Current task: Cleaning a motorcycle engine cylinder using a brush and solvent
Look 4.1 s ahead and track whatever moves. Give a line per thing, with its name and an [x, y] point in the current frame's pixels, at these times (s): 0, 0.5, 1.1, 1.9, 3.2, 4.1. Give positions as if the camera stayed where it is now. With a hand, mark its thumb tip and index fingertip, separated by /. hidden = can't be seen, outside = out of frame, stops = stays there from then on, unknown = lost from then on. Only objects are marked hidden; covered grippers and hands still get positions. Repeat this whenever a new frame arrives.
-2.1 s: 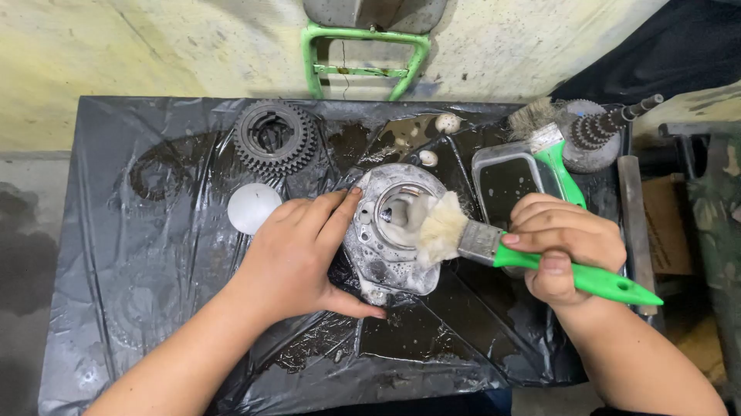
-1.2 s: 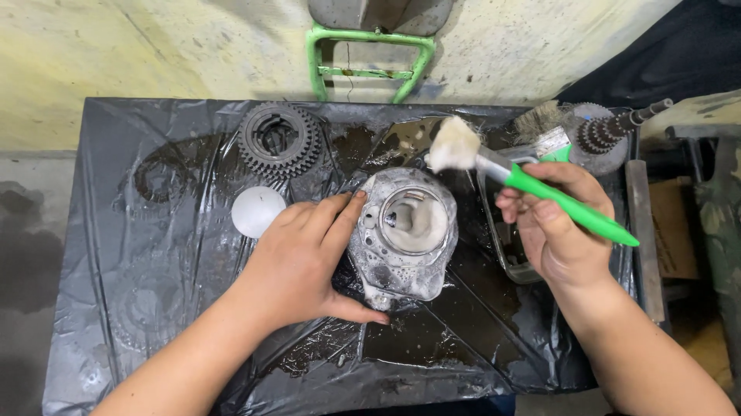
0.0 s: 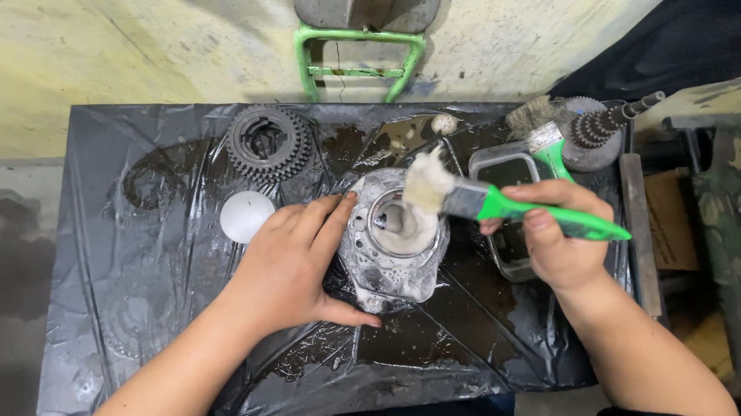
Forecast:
green-handled paintbrush: [504, 206] [522, 228] [468, 232] [462, 241] [456, 239] [472, 237]
right hand: [529, 215]/[510, 194] [555, 224]/[532, 218] [520, 254]/[481, 225] [499, 288]/[473, 253] [472, 284]/[466, 268] [491, 267]/[494, 250]

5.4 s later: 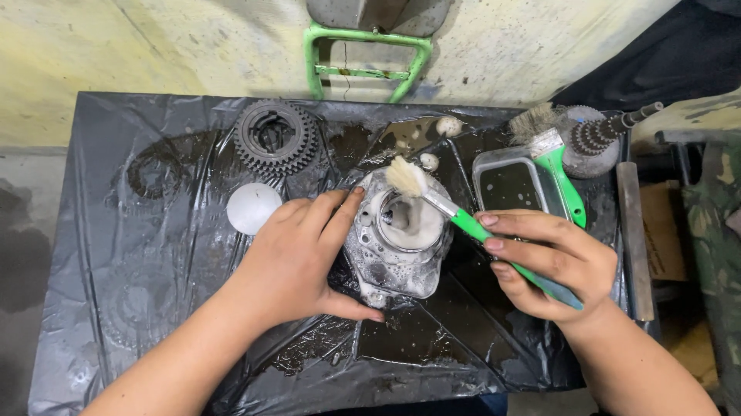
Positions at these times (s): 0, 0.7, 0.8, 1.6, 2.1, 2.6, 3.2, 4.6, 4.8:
green-handled paintbrush: [475, 229] [458, 250] [467, 239] [451, 252] [467, 277] [545, 273] [533, 245] [541, 245] [545, 240]
right hand: [500, 264]/[495, 249] [486, 288]/[474, 267] [493, 272]/[478, 254] [464, 289]/[457, 269] [505, 325]/[478, 295] [579, 303]/[563, 277] [605, 248]/[550, 235] [650, 253]/[559, 240] [658, 254]/[570, 237]

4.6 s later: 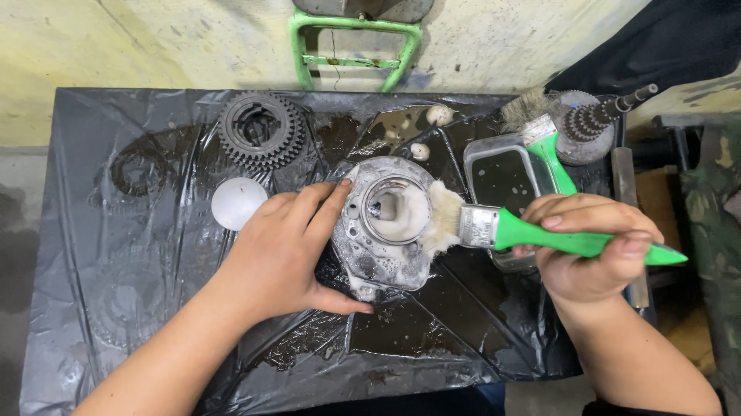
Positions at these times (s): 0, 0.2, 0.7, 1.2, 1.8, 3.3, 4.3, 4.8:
green-handled paintbrush: [530, 235] [534, 229] [547, 197] [508, 223] [520, 221] [495, 205] [512, 202] [511, 193]
right hand: [639, 240]/[549, 229] [648, 242]/[560, 226] [637, 178]/[578, 200] [596, 240]/[530, 220] [591, 219]/[542, 219] [552, 227]/[524, 208] [594, 203]/[547, 199] [588, 205]/[550, 189]

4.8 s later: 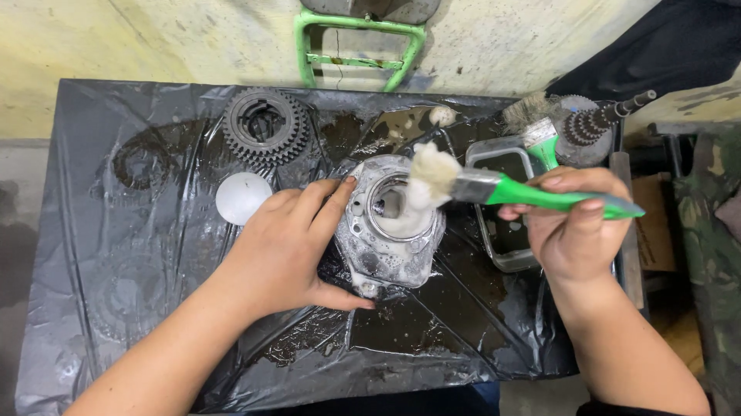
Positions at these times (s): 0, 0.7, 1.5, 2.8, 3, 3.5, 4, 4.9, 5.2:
green-handled paintbrush: [514, 193] [489, 197] [497, 201] [469, 197] [473, 197] [488, 191] [503, 186] [510, 190] [525, 178]
right hand: [589, 205]/[552, 190] [535, 202]/[519, 190] [555, 202]/[530, 192] [523, 202]/[495, 190] [531, 202]/[501, 191] [548, 188]/[516, 187] [571, 176]/[532, 185] [581, 168]/[542, 184] [598, 152]/[563, 172]

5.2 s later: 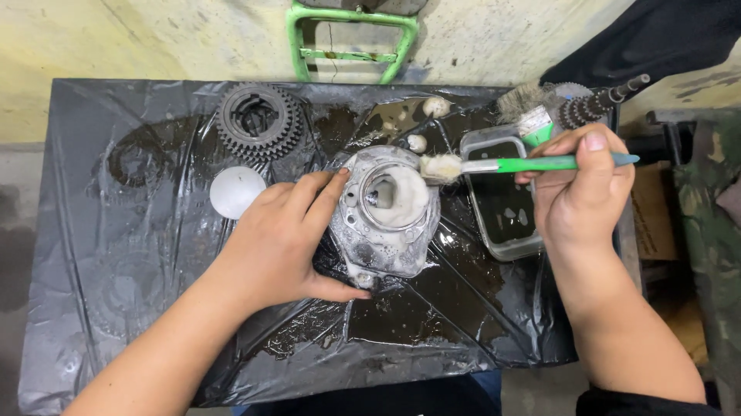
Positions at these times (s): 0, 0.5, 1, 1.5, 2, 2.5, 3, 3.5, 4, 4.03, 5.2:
green-handled paintbrush: [519, 165] [500, 233] [507, 226] [504, 236] [496, 254] [505, 257] [506, 249] [508, 274] [530, 284] [527, 281] [486, 277]
left hand: [367, 302]/[341, 174] [366, 301]/[341, 172] [350, 291]/[341, 173] [353, 290]/[342, 173] [344, 290]/[340, 173] [339, 289]/[341, 173] [360, 312]/[333, 181] [361, 300]/[329, 185] [375, 301]/[328, 179] [374, 300]/[328, 179] [352, 280]/[337, 169]
right hand: [590, 136]/[557, 158] [552, 213]/[526, 225] [551, 228]/[525, 226] [534, 249]/[517, 242] [532, 277]/[514, 264] [553, 273]/[530, 257] [520, 250]/[501, 243] [520, 287]/[506, 272] [547, 306]/[530, 278] [541, 308]/[525, 278] [501, 283]/[479, 273]

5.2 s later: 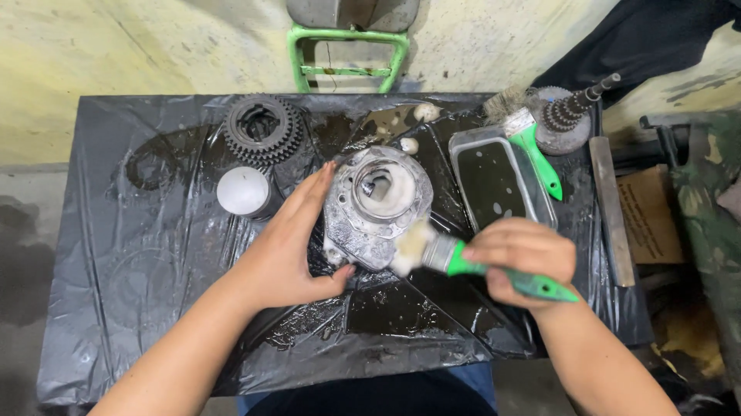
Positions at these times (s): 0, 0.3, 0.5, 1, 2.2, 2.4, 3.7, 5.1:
green-handled paintbrush: [472, 261] [460, 277] [481, 246] [478, 251] [460, 276] [478, 243] [471, 258] [482, 240]
right hand: [486, 266]/[466, 258] [474, 294]/[453, 277] [496, 249]/[477, 244] [495, 258]/[474, 248] [471, 301]/[452, 273] [484, 251]/[472, 243] [480, 266]/[463, 253] [504, 239]/[480, 235]

